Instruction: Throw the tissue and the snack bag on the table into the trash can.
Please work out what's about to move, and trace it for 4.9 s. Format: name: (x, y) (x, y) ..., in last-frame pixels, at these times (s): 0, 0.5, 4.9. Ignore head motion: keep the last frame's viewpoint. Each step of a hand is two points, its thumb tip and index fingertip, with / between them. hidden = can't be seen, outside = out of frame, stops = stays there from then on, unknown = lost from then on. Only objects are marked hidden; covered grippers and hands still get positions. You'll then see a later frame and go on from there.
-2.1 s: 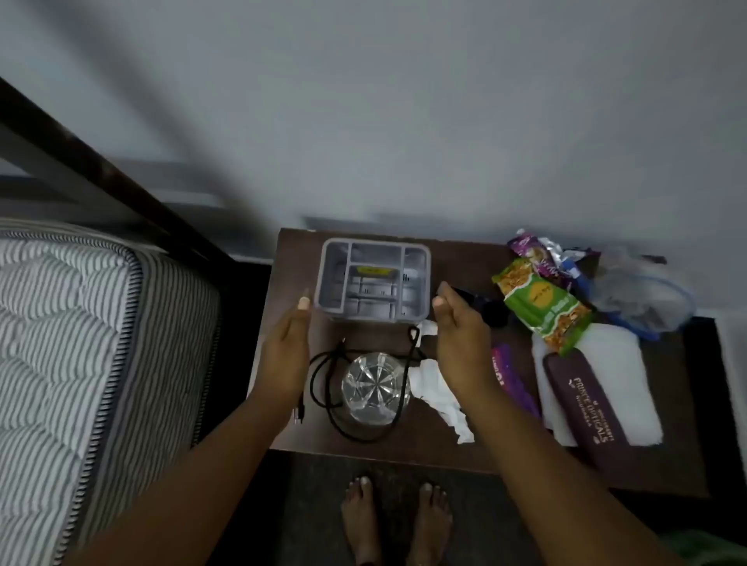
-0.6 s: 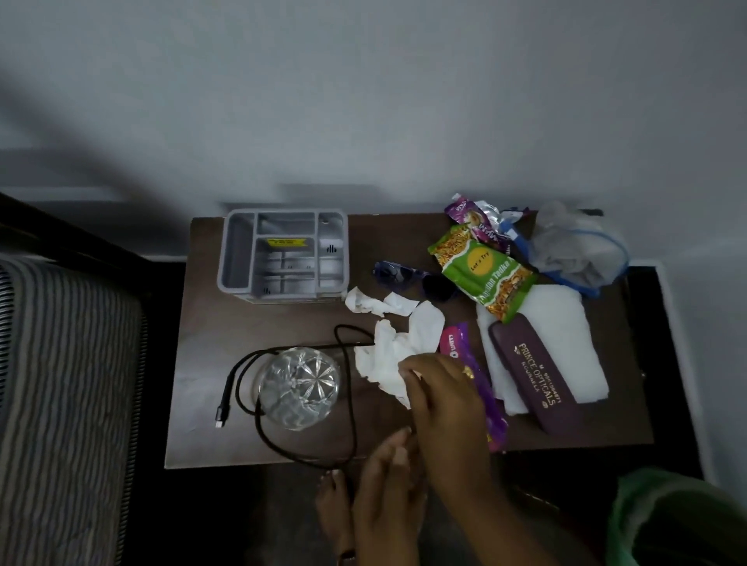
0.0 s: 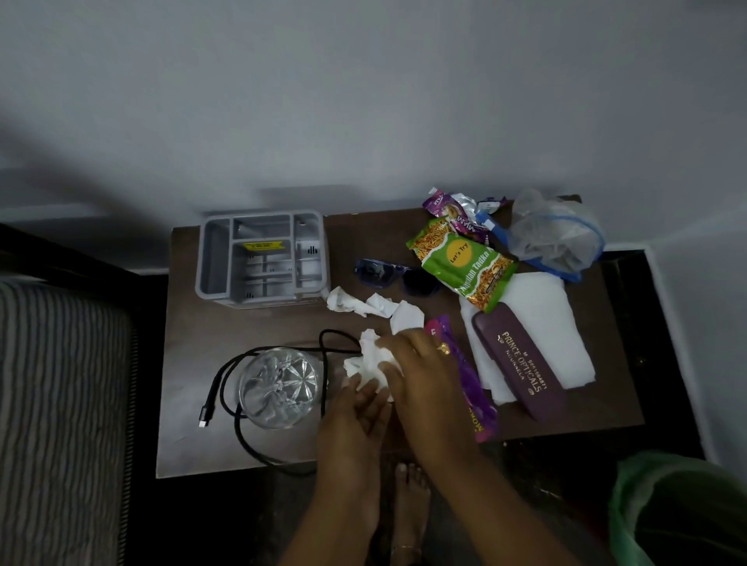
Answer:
crumpled white tissue: (371, 362) (375, 395) outside
left hand: (357, 377)/(369, 367) (357, 367)/(403, 358) outside/(722, 531)
right hand: (385, 365)/(376, 339) (399, 414)/(383, 399) outside/(744, 553)

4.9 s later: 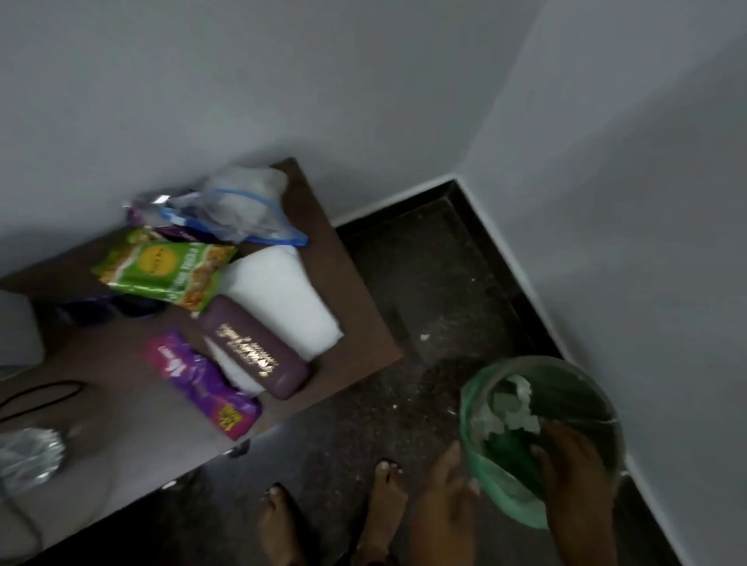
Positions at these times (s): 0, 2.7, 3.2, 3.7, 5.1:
clear plastic bag with blue zipper: (243, 207) (280, 193) (417, 309) (527, 402) (527, 402)
green snack bag: (166, 270) (166, 270) (166, 270) (166, 270) (485, 410)
left hand: (480, 478)/(468, 428) (253, 242)/(241, 193) unknown
right hand: (536, 460)/(539, 430) (290, 203)/(278, 171) unknown

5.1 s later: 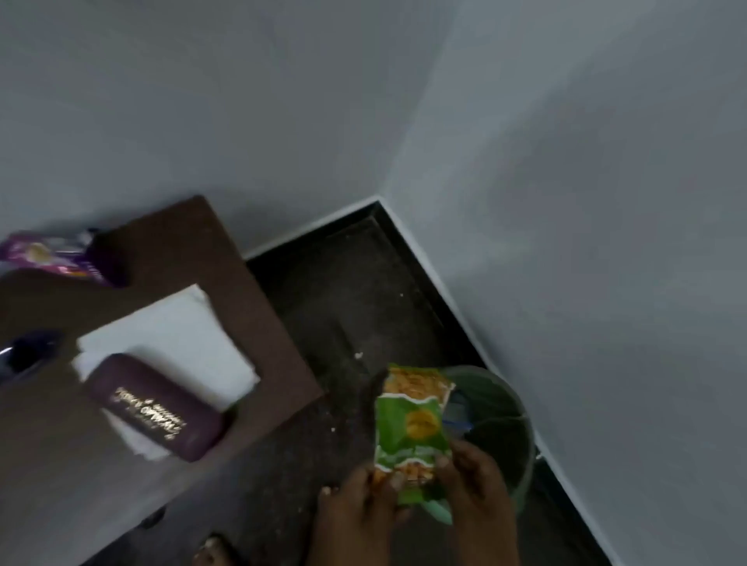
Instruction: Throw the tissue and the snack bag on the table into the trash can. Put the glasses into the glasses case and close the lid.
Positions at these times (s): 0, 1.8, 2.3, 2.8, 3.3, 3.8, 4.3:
green snack bag: (412, 432) (429, 423) (429, 423) (429, 423) (429, 423) hidden hidden
purple and silver foil wrapper: (64, 257) hidden (447, 415) stops
maroon glasses case: (154, 407) (154, 407) (154, 407) (154, 407) (146, 392) (31, 511) outside

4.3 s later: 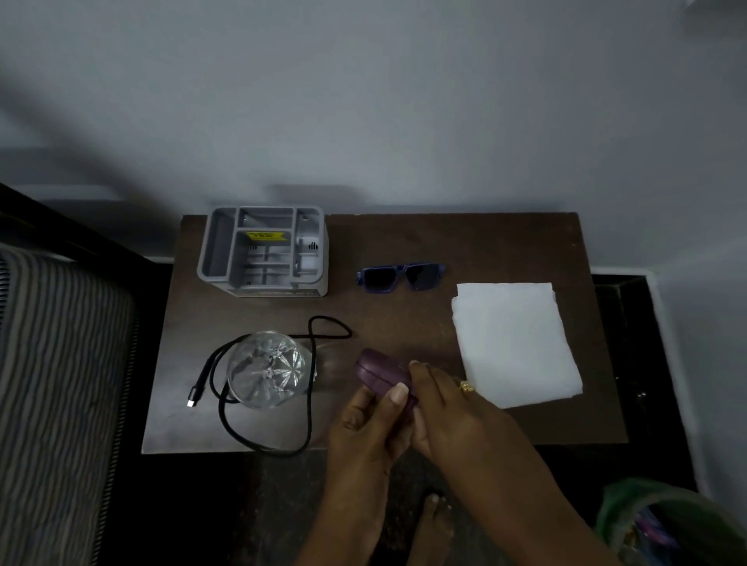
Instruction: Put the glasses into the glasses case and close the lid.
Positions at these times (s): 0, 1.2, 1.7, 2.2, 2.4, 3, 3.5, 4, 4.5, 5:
maroon glasses case: (391, 378) (411, 364) (418, 307) (433, 300) (425, 303) (414, 309) (413, 317) (419, 317) (420, 331) (421, 328)
blue sunglasses: (400, 277) (396, 279) (441, 310) (428, 328) (423, 327) (410, 335) (409, 328) hidden hidden hidden
left hand: (411, 396)/(413, 371) (406, 384)/(390, 362) (405, 335)/(400, 307) (422, 330)/(419, 307) (409, 336)/(398, 305) (391, 343)/(381, 308) (385, 345)/(379, 306) (357, 300)/(381, 290) (371, 322)/(384, 301) (374, 324)/(385, 304)
right hand: (416, 426)/(416, 378) (401, 271)/(397, 264) (455, 307)/(438, 298) (439, 312)/(418, 299) (496, 257)/(493, 235) (499, 267)/(456, 273) (482, 290)/(454, 282) (472, 330)/(459, 301) (471, 343)/(455, 305) (473, 345)/(458, 304)

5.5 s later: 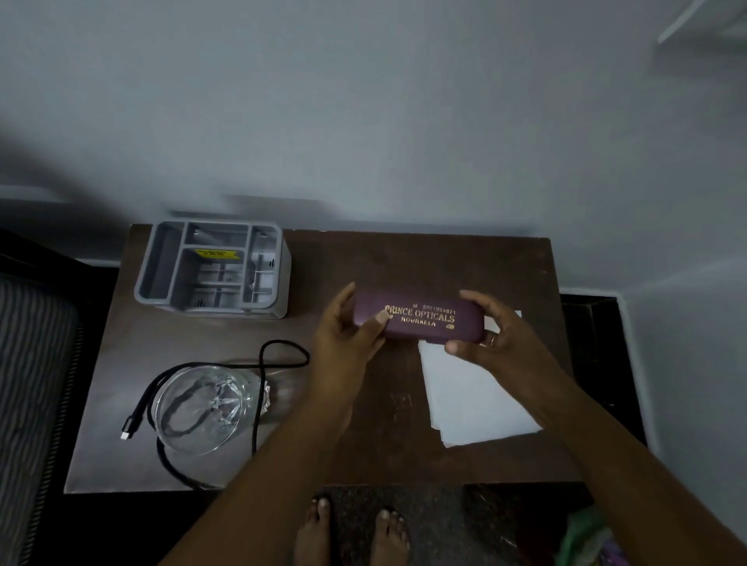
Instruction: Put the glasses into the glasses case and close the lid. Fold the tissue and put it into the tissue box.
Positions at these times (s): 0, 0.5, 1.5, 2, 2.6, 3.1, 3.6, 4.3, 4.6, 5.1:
maroon glasses case: (418, 317) (438, 270) stops
clear drinking glass: (208, 408) (208, 408) (208, 408) (208, 408) hidden hidden hidden (493, 385) stops
stack of white tissues: (479, 385) (479, 385) (479, 385) (479, 385) (479, 385) (479, 385) (479, 385) (479, 385) (361, 379) (358, 398)
left hand: (385, 315)/(364, 283) (413, 282)/(388, 247) (415, 485)/(413, 425) unknown
right hand: (446, 340)/(460, 290) (461, 292)/(467, 249) (454, 391)/(464, 346) unknown

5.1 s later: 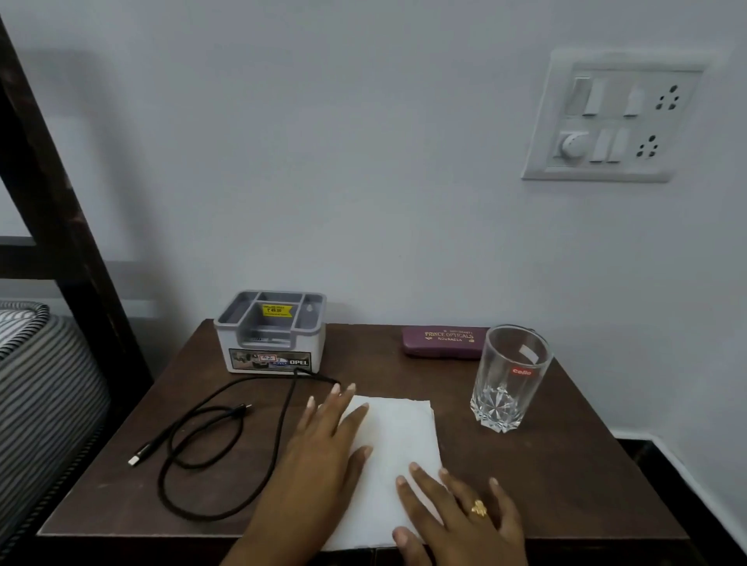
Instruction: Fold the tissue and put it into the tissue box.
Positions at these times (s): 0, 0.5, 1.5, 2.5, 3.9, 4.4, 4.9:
stack of white tissues: (385, 469) (390, 469) (388, 476) (385, 496) stops
smooth white tissue sheet: hidden (391, 467) (389, 468) (394, 439) (391, 452) (358, 441) (293, 252)
left hand: (374, 438)/(370, 420) (407, 466)/(389, 396) (374, 435)/(368, 422) (362, 423)/(366, 420) (370, 437)/(362, 409) (337, 448)/(330, 422) (276, 256)/(281, 252)
right hand: (406, 511)/(397, 483) (425, 413)/(422, 410) (419, 452)/(423, 419) (423, 438)/(416, 418) (445, 432)/(423, 416) (355, 432)/(375, 387) (296, 301)/(311, 269)

